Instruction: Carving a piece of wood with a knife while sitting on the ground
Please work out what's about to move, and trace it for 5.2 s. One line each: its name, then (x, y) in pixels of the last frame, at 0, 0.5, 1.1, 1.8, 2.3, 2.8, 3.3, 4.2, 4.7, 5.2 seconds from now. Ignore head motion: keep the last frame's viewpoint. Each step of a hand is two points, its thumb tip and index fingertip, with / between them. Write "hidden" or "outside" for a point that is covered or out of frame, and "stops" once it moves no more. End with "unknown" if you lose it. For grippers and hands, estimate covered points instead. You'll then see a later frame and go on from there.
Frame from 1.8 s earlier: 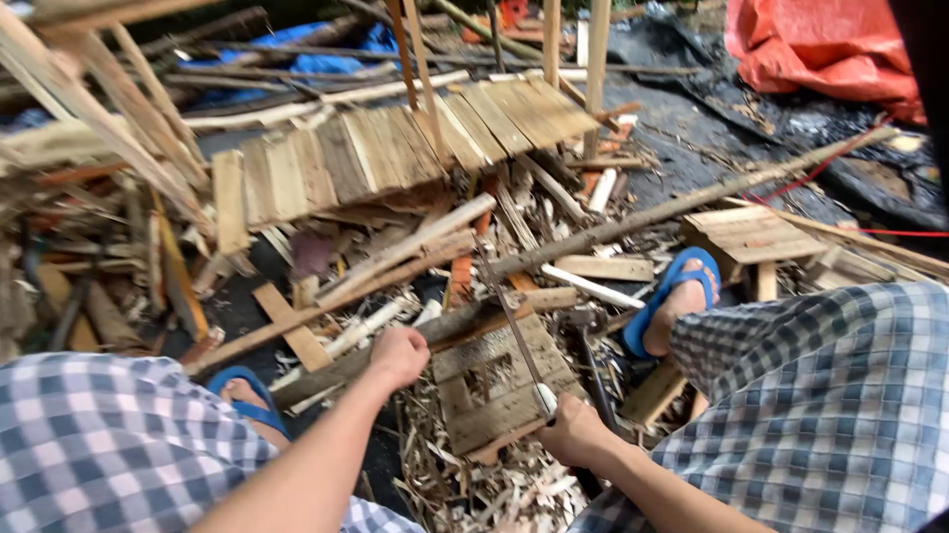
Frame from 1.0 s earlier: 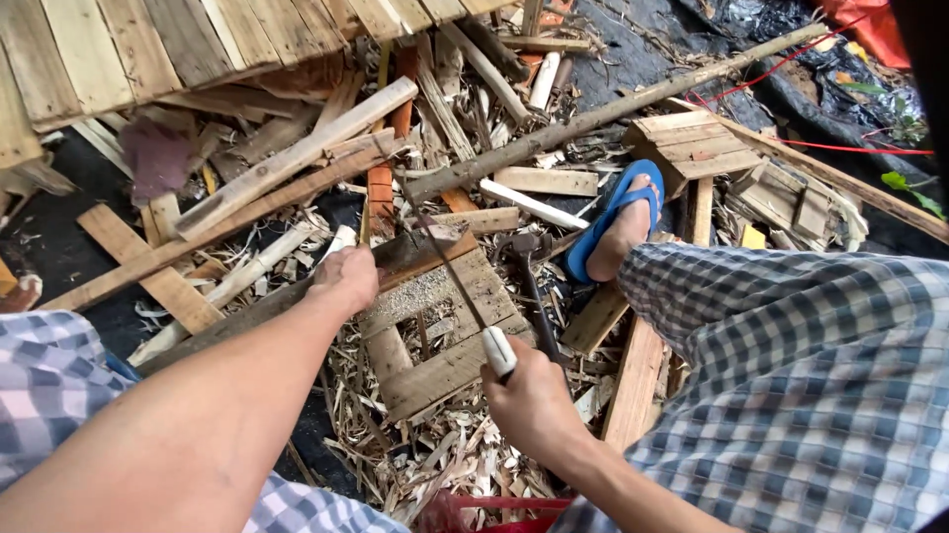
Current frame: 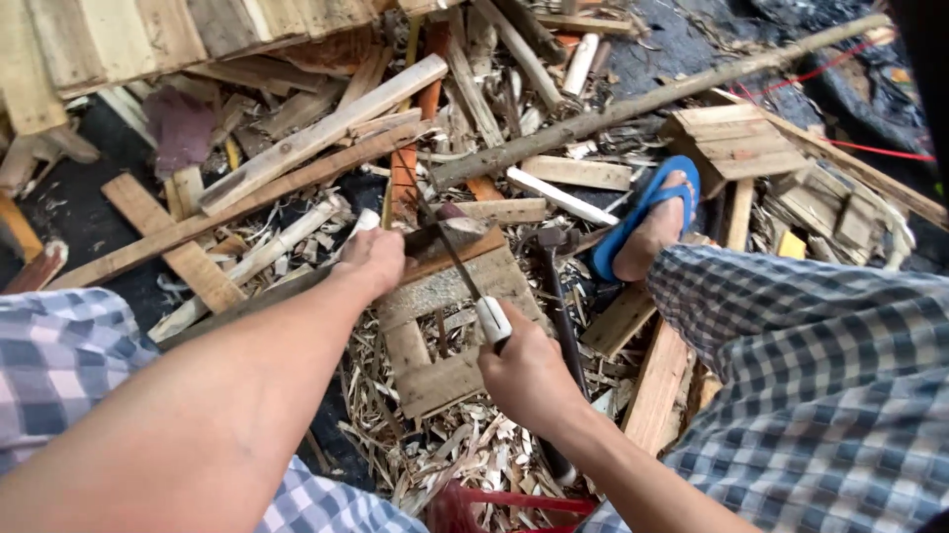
hand saw with white and black handle: (485, 303) (493, 334) (493, 365) (454, 269) (470, 286) (491, 344) (477, 297) (480, 309) (451, 271) (465, 284)
thick dark branch with bark: (297, 290) (295, 285) (255, 302) (280, 304) (291, 309) (287, 306) (291, 304) (286, 294) (275, 295) (291, 306)
left hand: (394, 251)/(397, 255) (382, 254)/(383, 261) (345, 253)/(347, 251) (383, 255)/(386, 261) (394, 259)/(392, 267) (390, 274)/(386, 259) (398, 263)/(396, 254) (391, 236)/(391, 252) (369, 255)/(379, 235) (386, 259)/(389, 252)
right hand: (470, 354)/(465, 318) (498, 386)/(482, 349) (501, 416)/(483, 344) (451, 318)/(447, 294) (466, 331)/(460, 302) (494, 391)/(487, 336) (468, 347)/(467, 315) (480, 357)/(488, 312) (464, 314)/(450, 285) (488, 328)/(482, 282)

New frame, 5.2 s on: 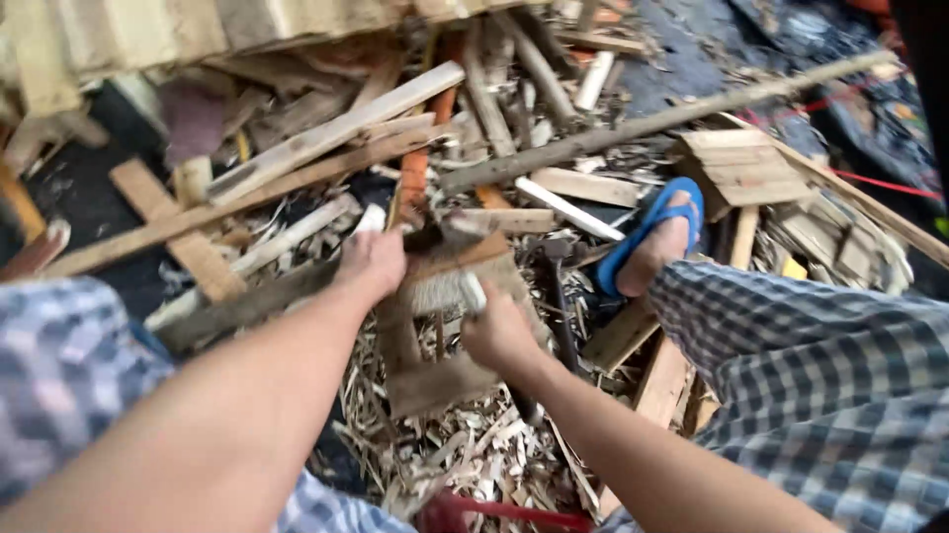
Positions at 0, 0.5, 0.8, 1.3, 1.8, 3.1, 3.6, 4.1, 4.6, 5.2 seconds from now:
hand saw with white and black handle: (467, 278) (505, 391) (524, 371) (514, 384) (503, 363) (457, 260) (463, 270) (460, 270) (461, 275) (472, 267)
thick dark branch with bark: (289, 289) (284, 270) (276, 279) (280, 280) (267, 281) (280, 292) (288, 298) (290, 300) (285, 290) (293, 283)
left hand: (388, 248)/(391, 241) (384, 236)/(390, 216) (398, 240)/(391, 224) (397, 252)/(381, 249) (392, 250)/(377, 236) (388, 236)/(384, 246) (398, 260)/(404, 247) (405, 257)/(397, 256) (406, 257)/(396, 249) (411, 249)/(408, 246)
right hand: (488, 323)/(483, 277) (510, 437)/(499, 360) (529, 433)/(514, 356) (517, 440)/(503, 364) (512, 418)/(495, 343) (469, 306)/(457, 262) (470, 324)/(464, 324) (455, 316)/(453, 282) (452, 318)/(463, 275) (460, 317)/(458, 280)

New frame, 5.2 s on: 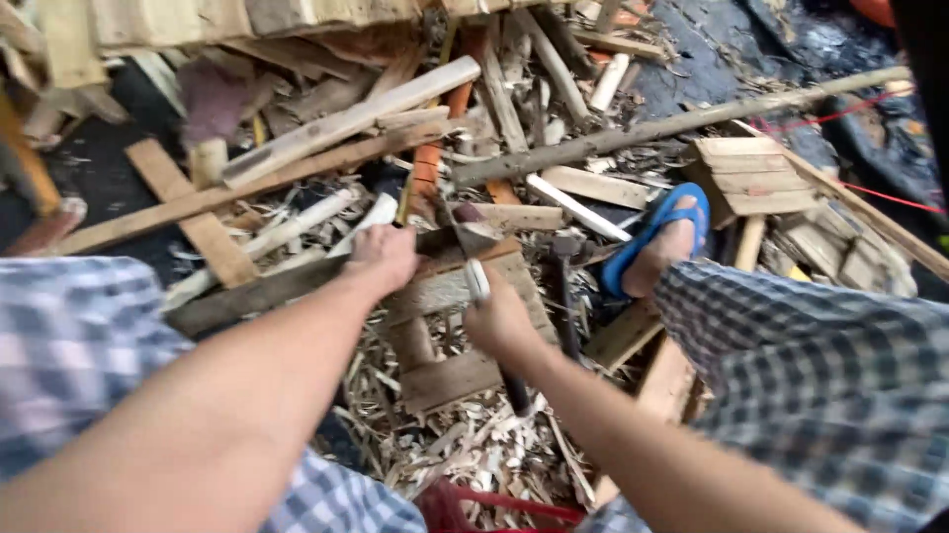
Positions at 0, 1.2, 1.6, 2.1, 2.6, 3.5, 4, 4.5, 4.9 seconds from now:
hand saw with white and black handle: (472, 266) (465, 279) (463, 281) (464, 273) (452, 271) (490, 299) (499, 322) (508, 339) (503, 314)
thick dark branch with bark: (294, 281) (269, 296) (276, 285) (276, 287) (274, 292) (271, 283) (261, 287) (261, 288) (278, 294)
left hand: (411, 249)/(407, 246) (403, 266)/(390, 248) (398, 255)/(391, 248) (387, 256)/(386, 259) (380, 248)/(379, 251) (402, 256)/(389, 241) (374, 239)/(381, 239) (387, 261)/(392, 238) (387, 261)/(386, 245)
right hand: (459, 315)/(457, 279) (461, 330)/(456, 292) (461, 329)/(456, 291) (456, 321)/(457, 293) (461, 309)/(451, 290) (494, 356)/(476, 320) (503, 378)/(488, 328) (513, 396)/(497, 327) (501, 384)/(480, 342)

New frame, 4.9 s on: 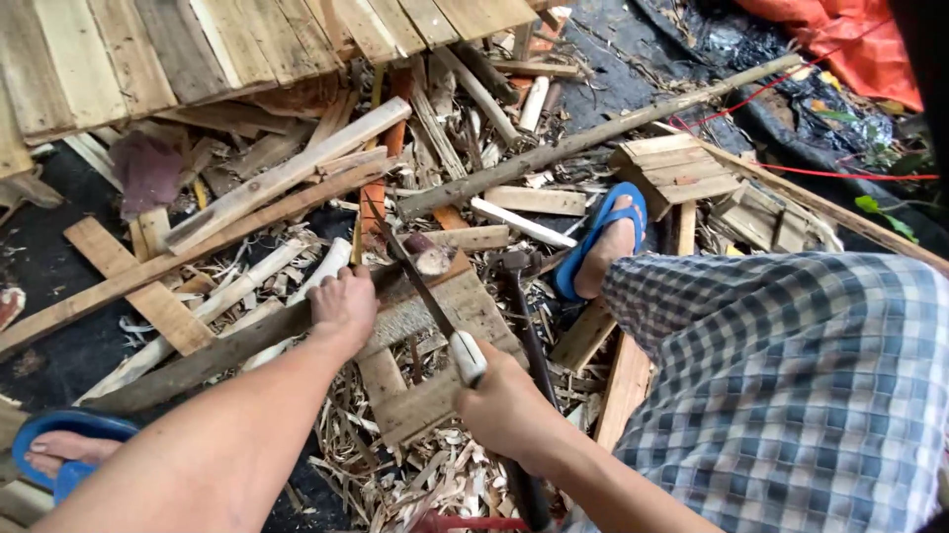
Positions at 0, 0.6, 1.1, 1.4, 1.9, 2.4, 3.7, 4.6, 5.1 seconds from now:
hand saw with white and black handle: (460, 338) (474, 366) (455, 359) (471, 345) (474, 355) (455, 360) (472, 373) (476, 365) (460, 360)
thick dark branch with bark: (245, 343) (227, 343) (234, 336) (226, 340) (229, 347) (229, 347) (225, 333) (252, 337) (235, 348)
left hand: (355, 299)/(352, 283) (358, 290)/(355, 290) (354, 284)/(354, 287) (350, 287)/(355, 278) (370, 373)/(339, 349) (386, 425)/(407, 420) (211, 303)/(231, 329) (234, 335)/(244, 349) (231, 353)/(241, 346)
right hand: (463, 406)/(441, 367) (477, 421)/(463, 358) (466, 409)/(449, 336) (477, 403)/(461, 364) (491, 416)/(472, 348) (485, 420)/(455, 368) (494, 429)/(466, 355) (491, 416)/(466, 349) (482, 419)/(460, 361)

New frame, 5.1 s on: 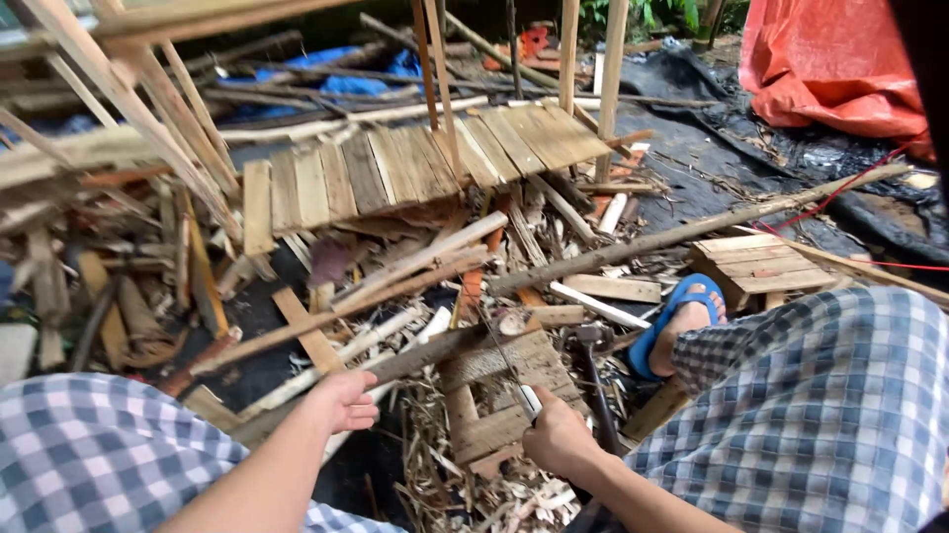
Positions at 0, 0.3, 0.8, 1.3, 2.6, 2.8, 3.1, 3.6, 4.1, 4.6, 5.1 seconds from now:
hand saw with white and black handle: (525, 389) (520, 389) (541, 388) (532, 384) (538, 393) (517, 362) (541, 394) (509, 350) (509, 367) (528, 397) (530, 387)
thick dark branch with bark: (371, 375) (365, 376) (482, 333) (376, 380) (364, 381) (363, 392) (361, 378) (369, 396) (353, 400) (356, 388) (367, 383)
left hand: (368, 378)/(373, 378) (399, 332)/(397, 334) (461, 353)/(458, 342) (455, 336)/(460, 349) (455, 354)/(454, 338) (457, 362)/(453, 356) (453, 358)/(451, 357) (461, 366)/(455, 358) (449, 368)/(447, 359) (450, 359)/(450, 352) (454, 350)/(450, 345)
right hand: (540, 438)/(527, 394) (542, 440)/(522, 397) (545, 429)/(538, 398) (531, 419)/(525, 378) (529, 420)/(526, 392) (514, 394)/(512, 373) (540, 423)/(527, 395) (506, 383)/(505, 369) (511, 400)/(508, 376) (529, 422)/(521, 382) (537, 422)/(525, 400)

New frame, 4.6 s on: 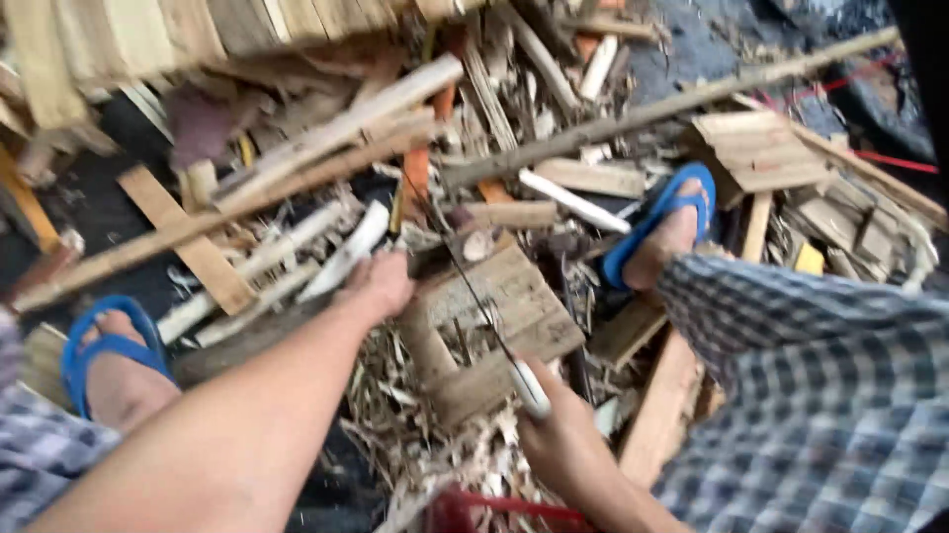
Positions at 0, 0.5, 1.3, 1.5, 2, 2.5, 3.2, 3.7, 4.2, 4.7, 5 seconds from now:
hand saw with white and black handle: (519, 367) (529, 367) (484, 305) (529, 370) (550, 359) (514, 332) (518, 337) (499, 316) (486, 299) (522, 378) (533, 379)
thick dark branch with bark: (274, 329) (290, 323) (284, 328) (284, 313) (290, 321) (282, 323) (303, 330) (304, 335) (307, 333) (301, 321) (295, 329)
right hand: (522, 403)/(509, 345) (540, 418)/(521, 383) (496, 348)/(490, 303) (539, 414)/(521, 354) (556, 421)/(535, 387) (508, 385)/(501, 356) (511, 392)/(506, 345) (514, 366)/(503, 337) (502, 345)/(494, 319) (537, 434)/(516, 358) (547, 433)/(525, 367)

